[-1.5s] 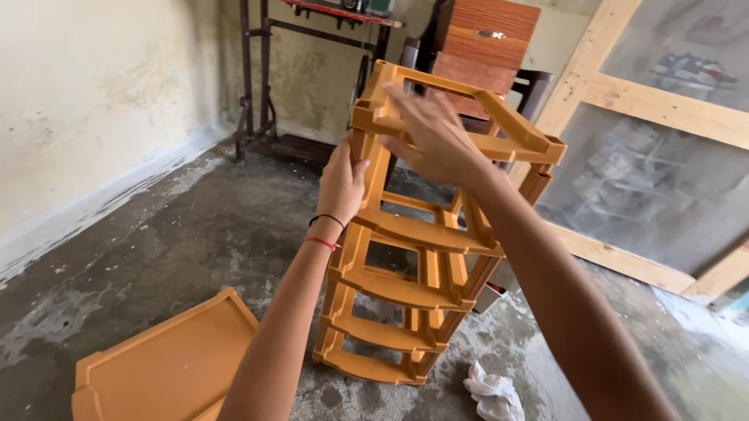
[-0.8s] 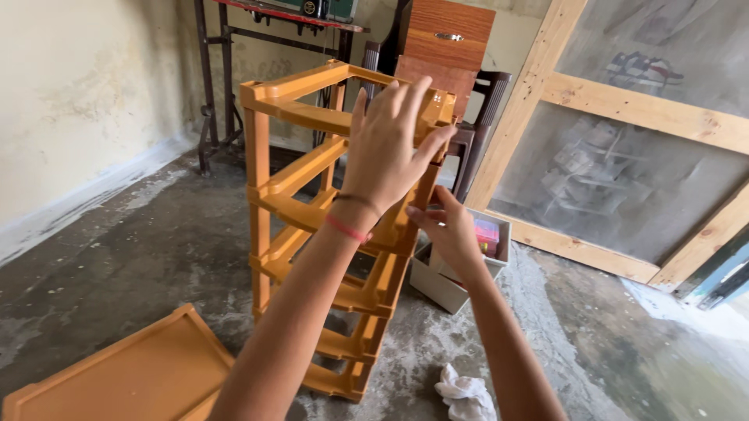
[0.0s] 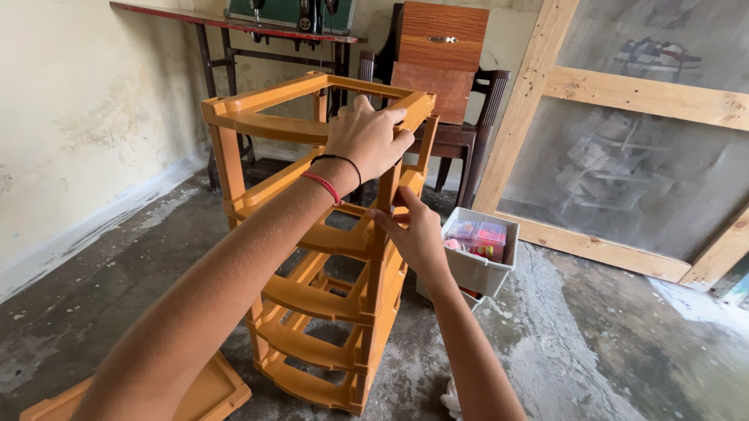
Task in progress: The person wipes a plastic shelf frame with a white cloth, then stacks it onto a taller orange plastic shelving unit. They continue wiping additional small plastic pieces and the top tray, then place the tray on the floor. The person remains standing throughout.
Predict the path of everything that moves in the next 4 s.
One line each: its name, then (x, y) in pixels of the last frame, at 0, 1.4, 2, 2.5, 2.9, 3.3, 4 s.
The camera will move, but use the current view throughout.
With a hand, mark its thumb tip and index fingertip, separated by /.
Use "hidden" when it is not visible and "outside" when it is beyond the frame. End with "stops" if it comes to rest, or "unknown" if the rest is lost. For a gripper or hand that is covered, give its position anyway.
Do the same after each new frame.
left hand: (408, 131)/(400, 111) (412, 136)/(386, 154) (428, 129)/(386, 127) (422, 103)/(405, 88) (248, 81)/(239, 92) (241, 93)/(216, 125) (331, 179)/(289, 149)
right hand: (370, 212)/(385, 195) (375, 211)/(389, 198) (377, 210)/(390, 193) (370, 210)/(383, 192) (368, 207)/(381, 190) (369, 206)/(379, 195) (436, 197)/(462, 184)

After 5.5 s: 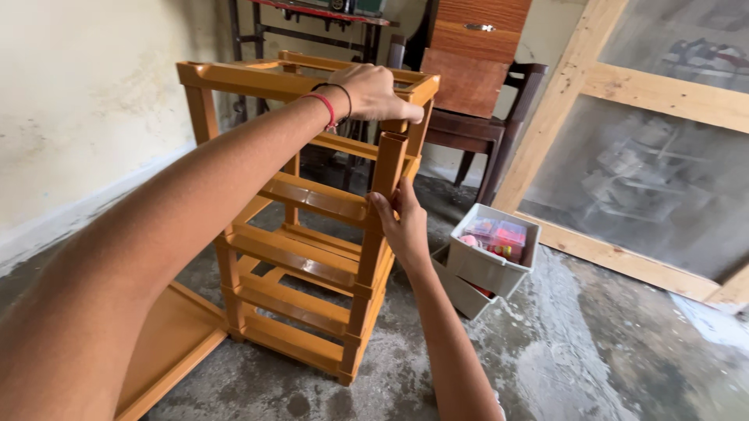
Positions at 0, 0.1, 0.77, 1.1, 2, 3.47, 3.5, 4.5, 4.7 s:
orange plastic shelving unit: (314, 216) (310, 217) (308, 216) (310, 214) (382, 224) (343, 203) (344, 201) (301, 203) (288, 206)
left hand: (414, 120)/(380, 117) (413, 123)/(376, 122) (438, 85)/(399, 90) (473, 90)/(437, 89) (357, 142)/(379, 120) (340, 118)/(347, 97) (334, 121)/(346, 90) (442, 69)/(423, 91) (363, 106)/(332, 67)
right hand: (376, 194)/(384, 184) (377, 193)/(385, 183) (376, 194)/(382, 186) (376, 194)/(383, 188) (480, 199)/(508, 203) (309, 277)/(315, 222) (300, 287)/(305, 226) (350, 224)/(375, 189) (339, 226)/(387, 193)

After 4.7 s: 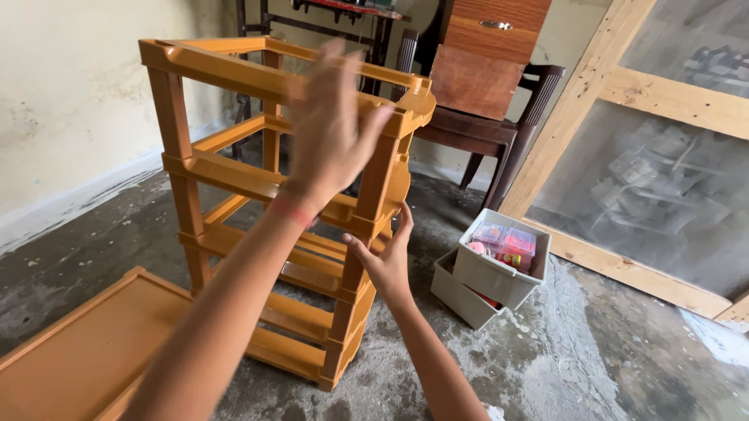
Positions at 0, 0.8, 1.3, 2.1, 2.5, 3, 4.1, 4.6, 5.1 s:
orange plastic shelving unit: (293, 210) (332, 210) (320, 208) (283, 180) (311, 206) stops
white cloth: (494, 413) (494, 413) (494, 413) (494, 413) (494, 413) (494, 413) (494, 413) (494, 413) outside
left hand: (384, 105)/(352, 59) (309, 151)/(287, 119) (341, 209)/(300, 148) (169, 353)/(149, 342) (153, 378)/(152, 354) (77, 389)/(12, 402) (202, 409)/(187, 385) outside (293, 417)/(267, 386)
right hand: (347, 234)/(398, 200) (322, 283)/(327, 251) (374, 238)/(381, 226) (288, 268)/(292, 218) (296, 241)/(306, 193) (334, 414)/(349, 378) outside outside (451, 408)/(483, 390)

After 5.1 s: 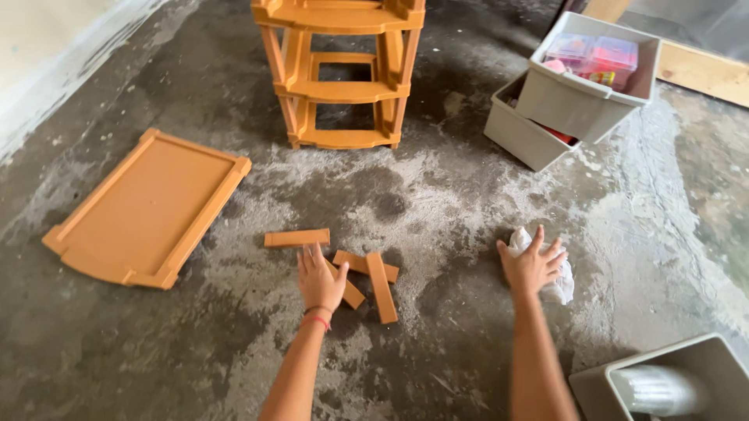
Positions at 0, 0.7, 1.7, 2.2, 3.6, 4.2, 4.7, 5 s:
white cloth: (545, 264) (437, 170) (404, 74) outside (493, 136) (584, 58) (495, 92) (495, 106)
short orange plastic post: (344, 288) (329, 144) (424, 53) (473, 68) (507, 61) (496, 45) outside outside
left hand: (345, 261)/(314, 238) (335, 116)/(346, 150) (466, 57)/(488, 86) (468, 21)/(518, 48) (465, 75)/(484, 95) (475, 54)/(486, 39) outside/(460, 34) outside/(464, 38)
right hand: (501, 246)/(538, 228) (435, 149)/(450, 118) (431, 30)/outside outside (449, 108)/(476, 63) (494, 39)/outside (468, 36)/outside (462, 38)/(483, 8)

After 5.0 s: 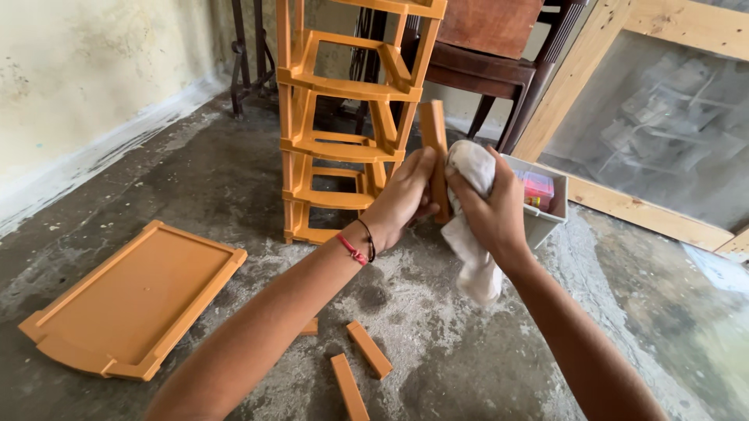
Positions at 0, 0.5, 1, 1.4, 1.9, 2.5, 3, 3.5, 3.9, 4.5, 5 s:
orange plastic shelving unit: (349, 117) (349, 117) (349, 117) (349, 117) (349, 117) (349, 117) (354, 103) (353, 100) (352, 98) (355, 93) (355, 91)
white cloth: (473, 210) (451, 222) (485, 207) (483, 194) (468, 208) (452, 227) stops
short orange plastic post: (437, 161) (449, 173) (446, 169) (452, 201) (418, 197) (457, 115) outside outside outside outside outside
left hand: (432, 153)/(446, 172) (444, 167)/(471, 196) (451, 151)/(450, 178) (446, 171)/(461, 199) (423, 175)/(431, 202) (437, 144)/(435, 140) (385, 128)/(374, 98) (383, 139)/(374, 98) stops
right hand: (448, 175)/(458, 161) (447, 202)/(457, 186) (493, 156)/(490, 145) (464, 152)/(466, 146) (456, 159)/(457, 158) (441, 125)/(429, 129) outside outside outside outside outside

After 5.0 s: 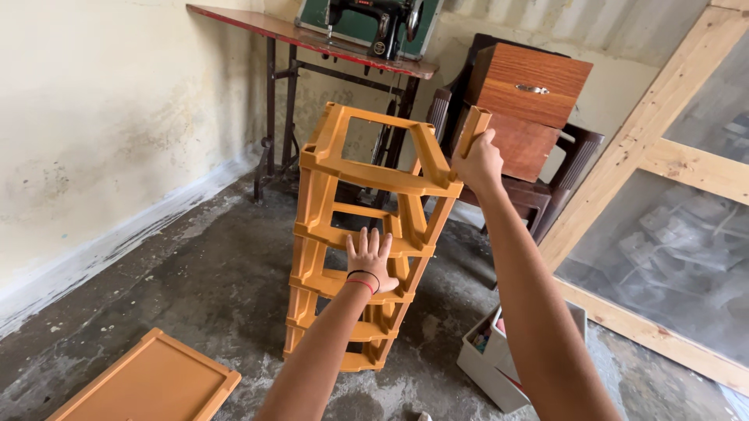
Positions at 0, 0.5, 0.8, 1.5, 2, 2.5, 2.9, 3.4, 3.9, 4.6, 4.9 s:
orange plastic shelving unit: (365, 240) (364, 245) (366, 244) (365, 256) (355, 316) stops
white cloth: outside outside outside outside outside outside outside (513, 391) outside outside outside
short orange plastic post: outside outside outside outside outside outside outside (444, 406) (385, 357) outside (373, 357)
short orange plastic post: (470, 143) (469, 148) (469, 148) (474, 205) stops
left hand: (391, 283)/(387, 233) (396, 286)/(388, 234) (397, 287)/(389, 234) (400, 281)/(391, 225) outside outside (439, 408)/(447, 381) (440, 341)/(449, 324) (388, 326)/(438, 350) (414, 349)/(444, 386) (368, 307)/(386, 329)
right hand: (454, 146)/(477, 140) (495, 18)/(535, 8) (445, 93)/(470, 113) outside outside outside (453, 398)/(457, 382) (515, 396)/(520, 376) outside/(449, 401) (429, 407)/(445, 377) outside

